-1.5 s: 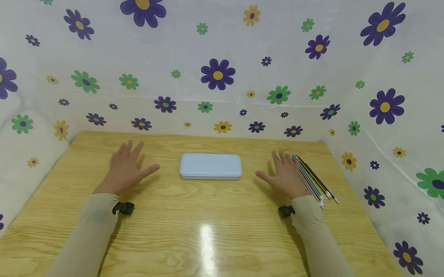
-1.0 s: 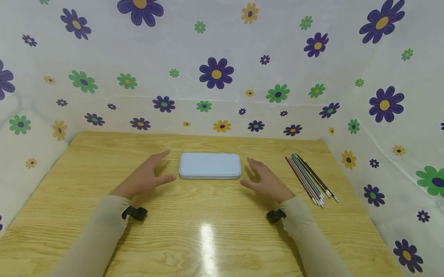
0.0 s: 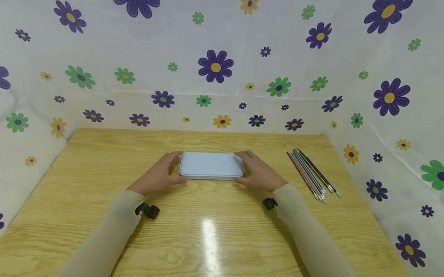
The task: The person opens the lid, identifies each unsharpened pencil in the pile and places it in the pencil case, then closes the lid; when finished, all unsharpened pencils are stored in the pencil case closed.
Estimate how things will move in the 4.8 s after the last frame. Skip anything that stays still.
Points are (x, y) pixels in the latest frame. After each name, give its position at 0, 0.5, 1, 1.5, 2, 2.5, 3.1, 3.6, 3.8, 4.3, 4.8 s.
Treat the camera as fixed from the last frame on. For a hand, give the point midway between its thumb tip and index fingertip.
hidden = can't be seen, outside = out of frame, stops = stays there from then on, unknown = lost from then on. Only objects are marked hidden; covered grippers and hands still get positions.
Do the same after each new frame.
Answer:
right hand: (235, 166) (230, 168) (230, 168) (230, 168) (231, 169) (232, 167) (233, 165) (234, 162) (235, 156) (238, 142) (241, 137)

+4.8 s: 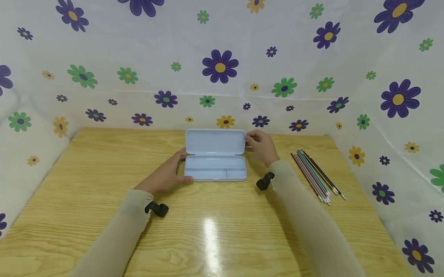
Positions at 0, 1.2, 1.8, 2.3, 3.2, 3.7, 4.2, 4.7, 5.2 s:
red pencil: (306, 177) (306, 177) hidden hidden (304, 177) (299, 176) (296, 176) (283, 176) (280, 176)
right hand: (245, 137) (243, 146) (255, 151) (295, 175) (306, 187) (301, 184) (300, 185) (294, 184) (293, 184)

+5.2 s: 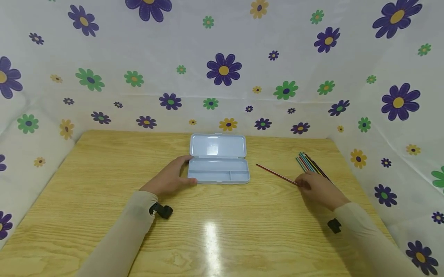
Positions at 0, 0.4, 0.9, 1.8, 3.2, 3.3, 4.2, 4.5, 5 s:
red pencil: (283, 178) (283, 177) (284, 176) (269, 163) (215, 164) (216, 165) stops
right hand: (296, 185) (296, 185) (297, 184) (283, 171) (235, 165) (236, 165) (234, 168) (236, 166) (296, 179)

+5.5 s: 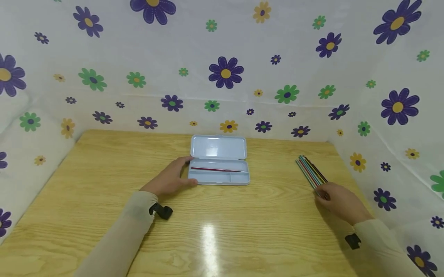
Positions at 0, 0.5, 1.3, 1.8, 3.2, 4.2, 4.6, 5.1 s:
teal pencil: (312, 183) (311, 184) (309, 185) (305, 186) (287, 171) (232, 161) (219, 164) (218, 166)
right hand: (313, 195) (312, 194) (312, 194) (313, 195) (298, 178) (247, 163) (234, 164) (230, 166)

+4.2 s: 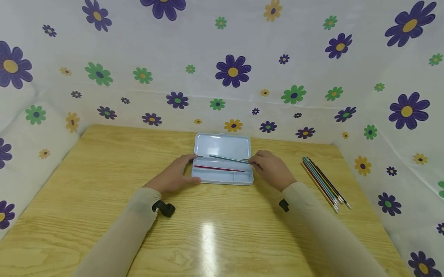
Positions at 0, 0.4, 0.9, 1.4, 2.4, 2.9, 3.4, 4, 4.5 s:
teal pencil: (236, 161) (223, 163) (222, 165) (221, 168) stops
yellow pencil: (319, 188) (319, 188) (319, 188) (319, 188) (319, 188) (319, 188) (317, 185) (318, 185) (308, 187)
right hand: (252, 163) (238, 164) (234, 165) (234, 167) (277, 171) (311, 185) (310, 191) (312, 187) (307, 188)

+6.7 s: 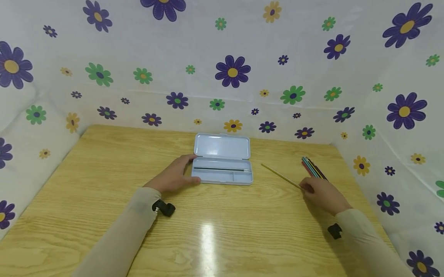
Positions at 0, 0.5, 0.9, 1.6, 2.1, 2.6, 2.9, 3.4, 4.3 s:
yellow pencil: (287, 179) (278, 169) (263, 165) (231, 161) (222, 165) stops
right hand: (299, 188) (293, 178) (279, 171) (250, 165) (240, 165) (239, 166) (240, 166) (243, 167) (308, 186)

